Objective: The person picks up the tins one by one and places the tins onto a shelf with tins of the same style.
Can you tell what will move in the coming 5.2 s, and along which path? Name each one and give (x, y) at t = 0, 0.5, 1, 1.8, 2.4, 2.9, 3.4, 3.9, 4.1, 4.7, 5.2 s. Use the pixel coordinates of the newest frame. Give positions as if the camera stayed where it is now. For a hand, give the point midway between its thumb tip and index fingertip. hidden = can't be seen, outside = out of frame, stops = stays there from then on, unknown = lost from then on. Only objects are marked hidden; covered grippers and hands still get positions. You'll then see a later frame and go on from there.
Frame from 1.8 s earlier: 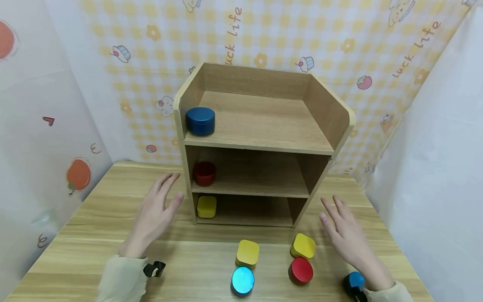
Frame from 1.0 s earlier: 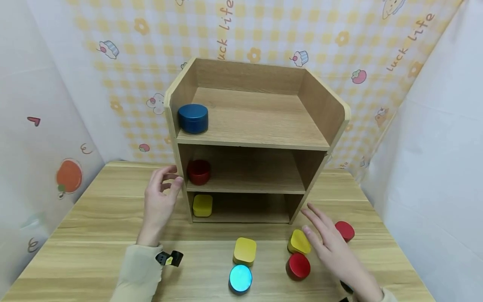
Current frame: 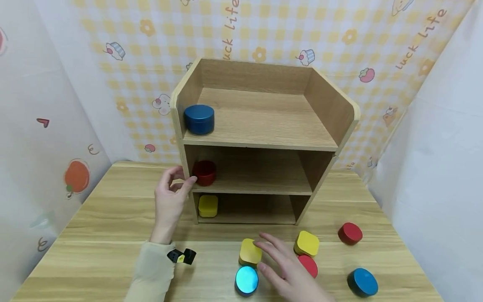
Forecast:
round blue tin: (246, 281) (246, 281) (246, 281) (248, 283) (257, 279) (261, 251) (263, 217) (269, 158) (270, 134) (265, 115) (264, 119)
right hand: (252, 256) (240, 271) (237, 280) (242, 289) (250, 283) (257, 254) (259, 220) (266, 159) (270, 135) (263, 113) (260, 116)

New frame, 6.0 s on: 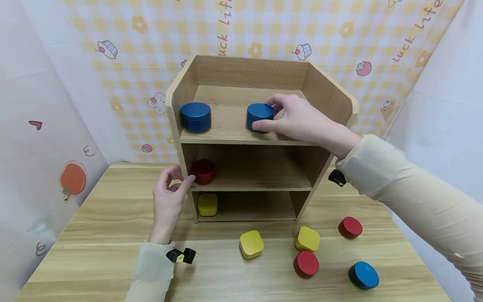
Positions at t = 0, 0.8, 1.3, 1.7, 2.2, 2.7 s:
right hand: (256, 114) (279, 105) (313, 154) (324, 204) (344, 230) (357, 249)

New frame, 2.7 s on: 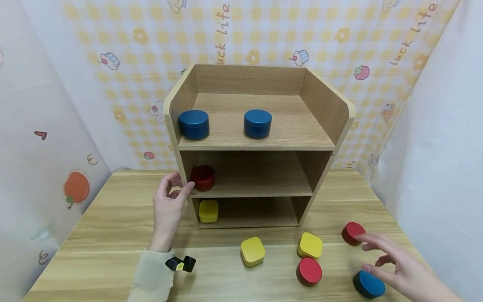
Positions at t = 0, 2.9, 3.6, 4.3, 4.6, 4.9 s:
round blue tin: (369, 284) (366, 270) (356, 251) (345, 212) (335, 187) (330, 161)
right hand: (360, 255) (366, 269) (353, 251) (342, 217) (331, 190) (325, 162)

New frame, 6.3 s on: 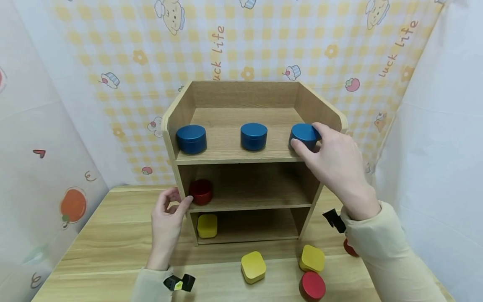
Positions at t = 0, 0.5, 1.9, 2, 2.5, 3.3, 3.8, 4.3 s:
right hand: (300, 134) (303, 133) (298, 149) (299, 153) (301, 185) (332, 222) (345, 223) (358, 224)

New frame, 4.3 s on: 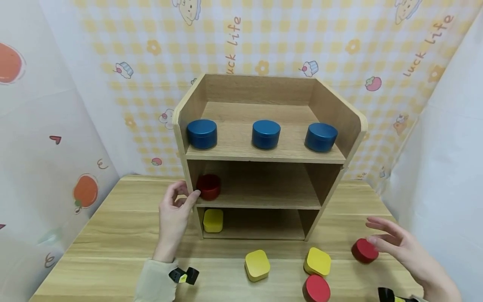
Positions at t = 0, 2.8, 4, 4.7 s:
round red tin: (365, 250) (361, 246) (297, 202) (271, 188)
right hand: (369, 230) (361, 248) (294, 204) (268, 187)

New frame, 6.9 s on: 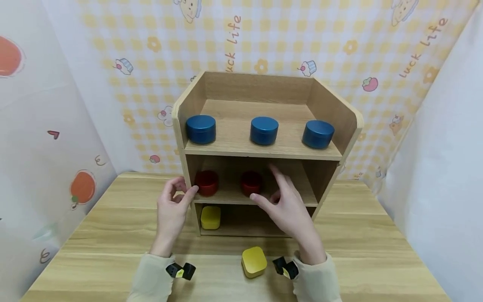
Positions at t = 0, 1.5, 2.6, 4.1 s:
round red tin: (312, 285) (312, 285) (310, 289) (292, 230)
right hand: (258, 181) (298, 272) (300, 295) (288, 235)

